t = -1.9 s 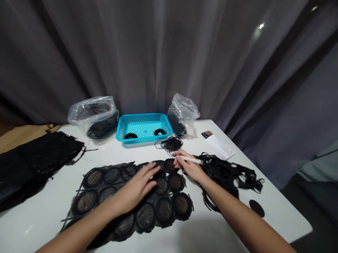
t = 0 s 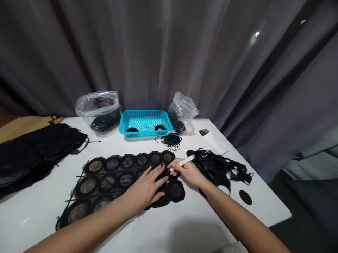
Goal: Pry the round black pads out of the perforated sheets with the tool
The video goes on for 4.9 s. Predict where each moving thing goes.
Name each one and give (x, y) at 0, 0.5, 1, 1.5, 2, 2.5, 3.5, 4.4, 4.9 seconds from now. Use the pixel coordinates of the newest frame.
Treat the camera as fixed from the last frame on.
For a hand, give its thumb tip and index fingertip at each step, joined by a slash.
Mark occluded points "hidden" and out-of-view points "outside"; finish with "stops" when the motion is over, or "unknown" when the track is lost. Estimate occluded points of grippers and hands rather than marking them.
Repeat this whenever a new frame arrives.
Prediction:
white pen-shaped prying tool: (184, 162) (186, 166) (186, 167) (187, 167) (193, 184) (192, 188) (201, 148) (189, 153) (179, 153)
left hand: (163, 192)/(169, 179) (164, 193)/(172, 179) (164, 193)/(172, 179) (162, 193)/(172, 181) (164, 212)/(176, 197) (163, 213)/(176, 200) (166, 209)/(175, 189) (167, 180)/(168, 164) (166, 180)/(168, 166)
right hand: (171, 162)/(169, 168) (173, 171)/(178, 174) (173, 173)/(179, 175) (181, 162)/(179, 164) (179, 187)/(181, 192) (178, 193)/(181, 198) (189, 146)/(189, 151) (176, 155)/(178, 157) (168, 157)/(171, 159)

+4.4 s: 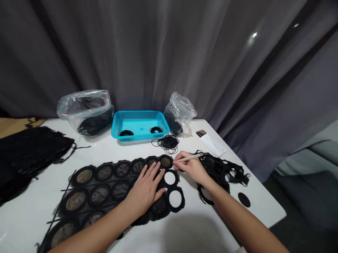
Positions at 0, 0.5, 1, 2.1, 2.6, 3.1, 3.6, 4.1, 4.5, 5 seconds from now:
white pen-shaped prying tool: (189, 158) (177, 158) (177, 159) (164, 161) (161, 170) (170, 178) (168, 180) (184, 161) (176, 203) (174, 205)
left hand: (165, 187)/(166, 171) (164, 187)/(166, 172) (163, 188)/(166, 172) (151, 191)/(153, 174) (150, 191)/(153, 174) (150, 212)/(156, 192) (151, 213)/(157, 194) (150, 212)/(157, 194) (148, 241)/(158, 218) (146, 241)/(159, 220)
right hand: (175, 161)/(177, 163) (167, 163)/(170, 165) (167, 165)/(169, 168) (154, 167)/(157, 169) (158, 162)/(156, 165) (159, 181)/(159, 185) (157, 186)/(160, 189) (174, 162)/(172, 166) (163, 208)/(164, 214) (162, 212)/(166, 218)

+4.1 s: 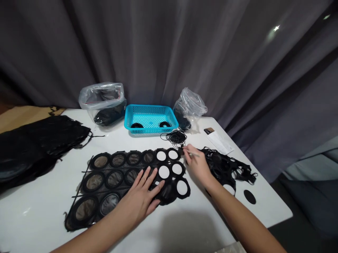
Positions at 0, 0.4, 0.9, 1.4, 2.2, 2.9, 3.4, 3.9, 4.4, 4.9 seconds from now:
white pen-shaped prying tool: (193, 154) (184, 190) (182, 192) (201, 175) (164, 194) (174, 181) (192, 154) (159, 169) (160, 170) (169, 160)
left hand: (158, 197)/(165, 182) (156, 221)/(166, 202) (154, 221)/(167, 204) (155, 221)/(167, 206) (138, 232)/(151, 214) (137, 234)/(149, 211) (139, 231)/(148, 205) (142, 204)/(149, 186) stops
right hand: (182, 154)/(180, 157) (171, 193)/(172, 199) (170, 197)/(174, 203) (188, 172)/(184, 175) (152, 204)/(153, 207) (163, 180)/(160, 183) (175, 155)/(174, 159) (149, 178)/(150, 180) (149, 178)/(152, 182) (160, 161)/(158, 166)

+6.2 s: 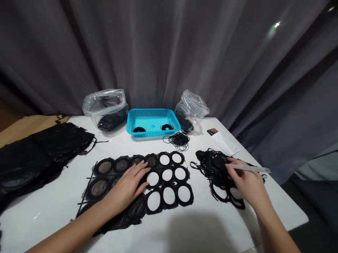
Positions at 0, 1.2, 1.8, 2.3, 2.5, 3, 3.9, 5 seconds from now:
white pen-shaped prying tool: (248, 168) (162, 156) (174, 143) (147, 158) (147, 158) (146, 160) (147, 177) (157, 184)
right hand: (222, 162)/(223, 165) (151, 165)/(154, 167) (166, 146)/(164, 148) (138, 167)/(139, 169) (138, 168)/(140, 169) (137, 169)/(140, 170) (137, 188)/(139, 191) (144, 186)/(144, 190)

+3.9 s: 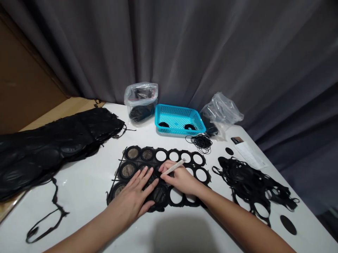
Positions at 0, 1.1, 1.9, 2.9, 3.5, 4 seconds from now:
white pen-shaped prying tool: (173, 168) (184, 176) (173, 198) (155, 194) (149, 224) (166, 161)
left hand: (152, 199)/(159, 181) (153, 217)/(160, 197) (149, 228)/(161, 209) (133, 237)/(141, 213) (132, 237)/(141, 213) (135, 218)/(140, 200)
right hand: (162, 176)/(164, 179) (172, 175)/(171, 179) (160, 206)/(162, 213) (142, 203)/(144, 208) (142, 213)/(137, 217) (156, 162)/(155, 166)

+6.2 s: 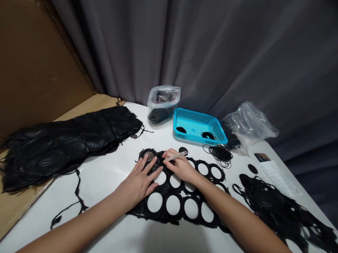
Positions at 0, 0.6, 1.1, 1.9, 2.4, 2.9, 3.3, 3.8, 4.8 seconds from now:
white pen-shaped prying tool: (175, 157) (301, 204) (183, 157) (175, 159) (185, 149) (337, 229) (295, 187) (268, 161) (240, 167)
round black pad: (253, 169) (253, 169) (253, 169) (253, 169) (253, 169) (253, 169) (253, 169) (258, 162) hidden
round black pad: (183, 150) (183, 150) (183, 150) (183, 150) (183, 150) (183, 150) (183, 150) (205, 149) hidden
left hand: (155, 181)/(162, 168) (156, 175)/(162, 162) (155, 180)/(160, 166) (156, 180)/(162, 167) (155, 180)/(161, 167) (162, 170)/(163, 163) (195, 146)/(193, 140) (204, 149)/(202, 143) (170, 178)/(175, 173)
right hand: (165, 161)/(165, 165) (272, 190)/(272, 196) (170, 161)/(173, 164) (164, 163)/(167, 166) (174, 149)/(178, 154) (292, 202)/(297, 212) (276, 176)/(269, 177) (261, 163)/(267, 166) (215, 166)/(217, 168)

